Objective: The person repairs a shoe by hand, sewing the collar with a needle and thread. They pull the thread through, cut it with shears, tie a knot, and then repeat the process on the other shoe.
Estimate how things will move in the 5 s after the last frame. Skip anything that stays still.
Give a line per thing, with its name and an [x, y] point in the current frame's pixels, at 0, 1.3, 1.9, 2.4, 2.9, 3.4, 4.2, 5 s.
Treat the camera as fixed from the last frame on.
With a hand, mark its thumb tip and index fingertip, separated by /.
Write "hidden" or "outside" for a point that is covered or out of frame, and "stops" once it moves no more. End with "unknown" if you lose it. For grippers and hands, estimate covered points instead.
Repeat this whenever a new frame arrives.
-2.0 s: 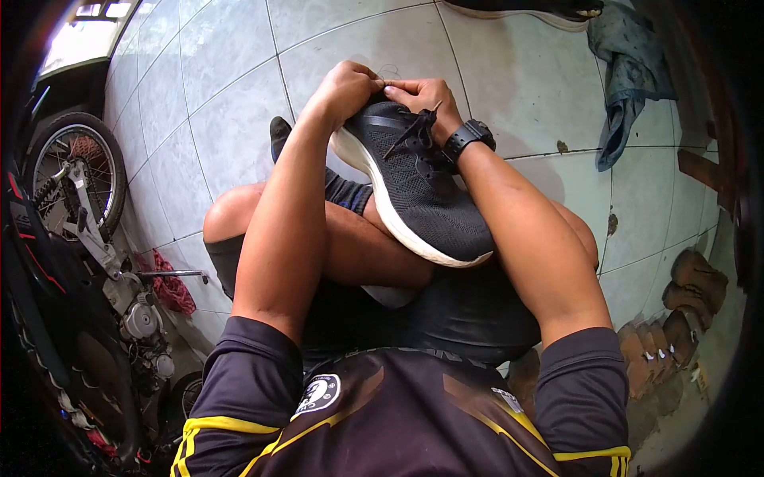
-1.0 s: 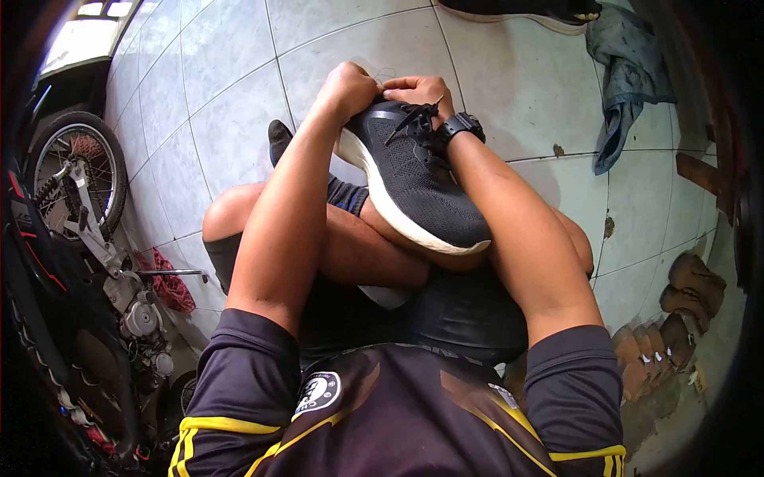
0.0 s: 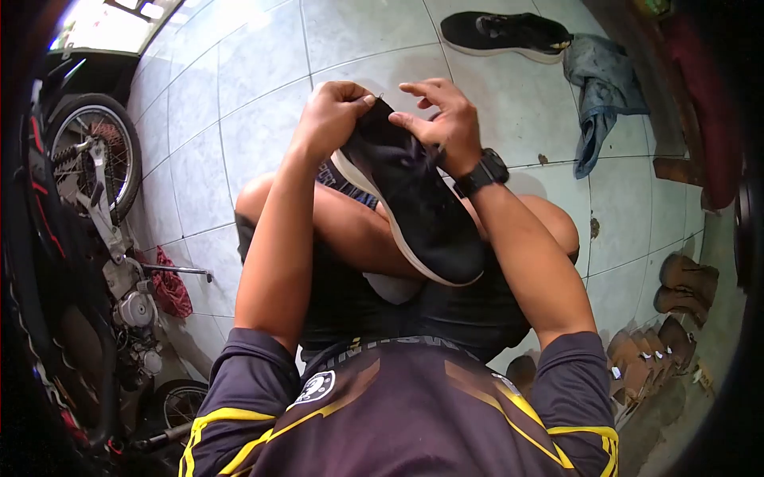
black sneaker with white sole: [408, 191] [284, 364] [268, 365] [272, 353] [266, 353] [271, 349] [299, 357] [315, 376]
sewing needle with black thread: [380, 95] [273, 326] [262, 328] [252, 329] [263, 337] outside [403, 468] [425, 456]
left hand: [370, 104]/[371, 106] [261, 316]/[252, 312] [255, 319]/[249, 312] [257, 303]/[253, 295] [260, 312]/[252, 305] [262, 313]/[251, 291] [263, 271]/[274, 275] [245, 224]/[262, 235]
right hand: [395, 120]/[402, 90] [288, 324]/[271, 336] [277, 344]/[255, 348] [269, 328]/[244, 331] [270, 330]/[257, 332] outside [378, 467]/[391, 458] [411, 460]/[422, 454]

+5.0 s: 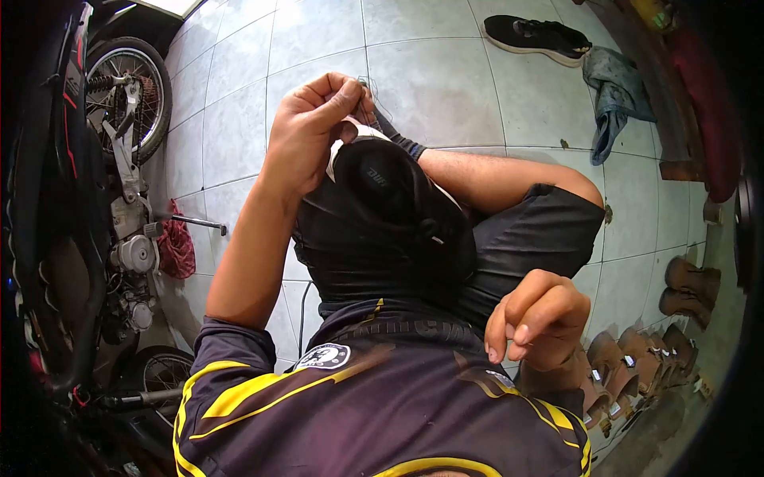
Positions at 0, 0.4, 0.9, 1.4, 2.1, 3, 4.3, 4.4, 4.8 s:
black sneaker with white sole: [403, 209] [403, 209] [403, 209] [403, 209] [403, 209] [443, 187] [343, 157] stops
sewing needle with black thread: [516, 343] [515, 337] [539, 342] [528, 341] [668, 368] [661, 227] [294, 141] [289, 141] [322, 186]
left hand: [352, 79]/[363, 95] [347, 50]/[360, 70] [354, 17]/[371, 32] [331, 5]/[346, 13] [365, 38]/[424, 37] [410, 140]/[379, 118] [224, 158]/[292, 148] [236, 162]/[288, 149] [231, 152]/[300, 156]
right hand: [495, 359]/[515, 338] [506, 349]/[518, 332] [555, 347]/[554, 334] [532, 339]/[534, 331] [665, 387]/[667, 379] [676, 203]/[670, 197] [311, 163]/[312, 131] [312, 158]/[303, 127] [288, 206]/[332, 184]

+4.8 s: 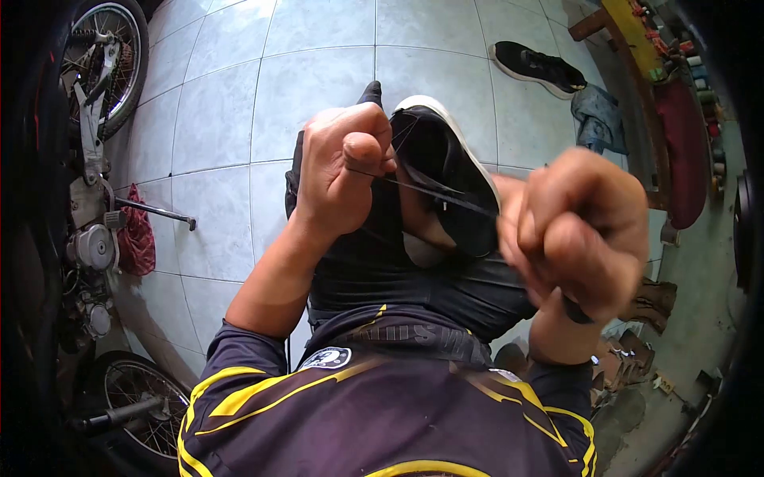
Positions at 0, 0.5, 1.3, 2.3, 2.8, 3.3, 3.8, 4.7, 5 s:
black sneaker with white sole: [446, 176] [457, 192] [459, 198] [464, 205] [495, 180] [495, 134] [469, 121] [473, 121] [474, 127]
sewing needle with black thread: [499, 217] [632, 430] hidden [624, 467] [670, 211] [469, 101] stops
left hand: [353, 145]/[374, 159] [444, 160]/[445, 132] [442, 123]/[438, 114] [441, 121]/[433, 113] [474, 113]/[468, 106] [471, 117]/[465, 108] [456, 120]/[455, 97] [457, 106]/[455, 98] [457, 109]/[459, 101]
right hand: [547, 248]/[533, 222] [615, 454]/[628, 443] unknown

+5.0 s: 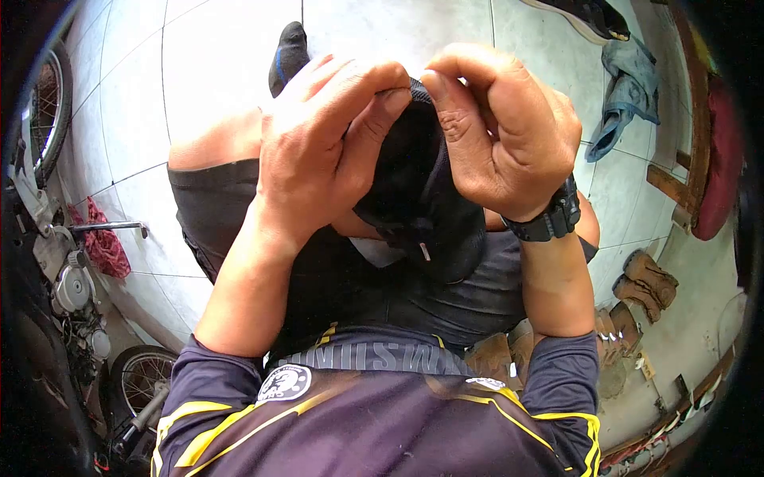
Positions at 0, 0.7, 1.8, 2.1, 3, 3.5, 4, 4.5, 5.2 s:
black sneaker with white sole: [418, 191] [427, 193] [410, 279] [413, 273] [410, 272] [407, 271] [413, 256] stops
sewing needle with black thread: [417, 80] [462, 65] [475, 160] [479, 169] [509, 177] [503, 179] [540, 171] [556, 201] [616, 287]
left hand: [400, 97]/[402, 79] [426, 94]/[435, 55] [462, 167]/[470, 166] [448, 140]/[463, 153] [493, 181]/[486, 172] [473, 180]/[466, 173] [497, 171]/[518, 127] [525, 204]/[531, 177] [501, 174]/[484, 186]
right hand: [427, 75]/[432, 59] [497, 64]/[478, 58] [485, 155]/[492, 146] [492, 162]/[496, 152] [520, 178]/[516, 165] [519, 171]/[527, 171] [553, 189]/[557, 167] [571, 199]/[588, 160] [619, 291]/[617, 284]

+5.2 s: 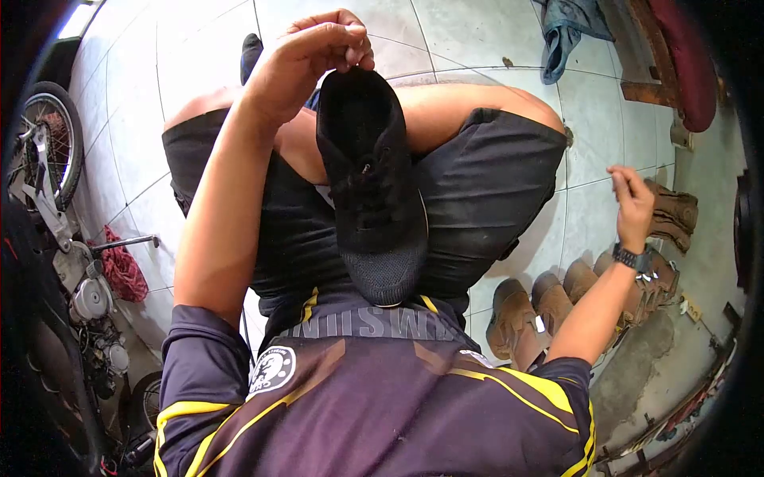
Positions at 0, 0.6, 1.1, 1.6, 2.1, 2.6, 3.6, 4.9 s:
black sneaker with white sole: [371, 187] [371, 187] [371, 187] [371, 187] [371, 187] [371, 187] [371, 187] [364, 171]
sewing needle with black thread: [610, 174] [591, 234] [662, 111] hidden outside outside [357, 20] [385, 43]
left hand: [350, 28]/[356, 50] [343, 22]/[350, 41] [312, 3]/[330, 15] [281, 14]/[301, 10] outside/[300, 1] [332, 7]/outside [351, 23]/[351, 10] [338, 37]/[348, 30]
right hand: [614, 175]/[610, 171] [592, 231]/[590, 230] [674, 125]/[669, 112] unknown

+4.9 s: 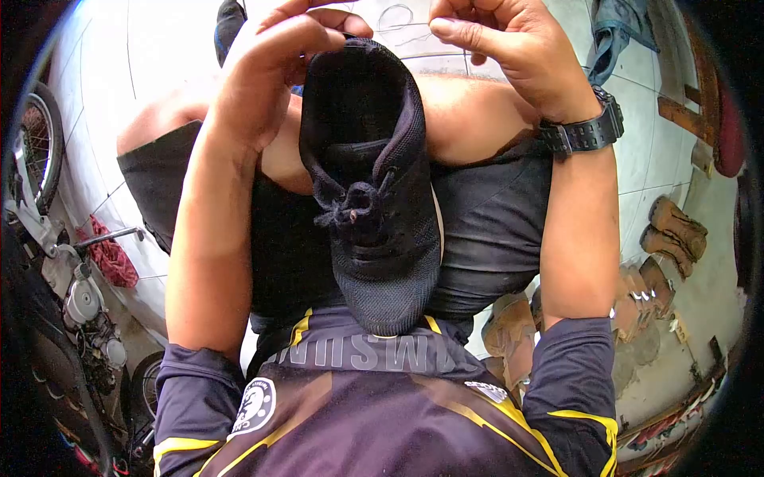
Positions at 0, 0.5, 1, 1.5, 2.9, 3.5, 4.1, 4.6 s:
black sneaker with white sole: [371, 188] [373, 190] [371, 191] [370, 192] [373, 196] [376, 202] [377, 204] [379, 198]
sewing needle with black thread: [420, 25] [406, 58] [401, 37] [407, 50] [396, 47] [383, 63] [366, 77] [376, 60]
left hand: [343, 10]/outside [361, 68]/[366, 35] [355, 51]/[370, 38] [349, 48]/[365, 41] [356, 48]/[368, 46] [357, 63]/[367, 65] [355, 67]/[361, 69] [360, 55]/[366, 58]
right hand: [435, 23]/[433, 25] [417, 62]/[404, 58] [431, 42]/[418, 30] [441, 47]/[425, 39] [431, 46]/[419, 38] [416, 57]/[404, 48] [391, 71]/[384, 60] [405, 50]/[401, 40]

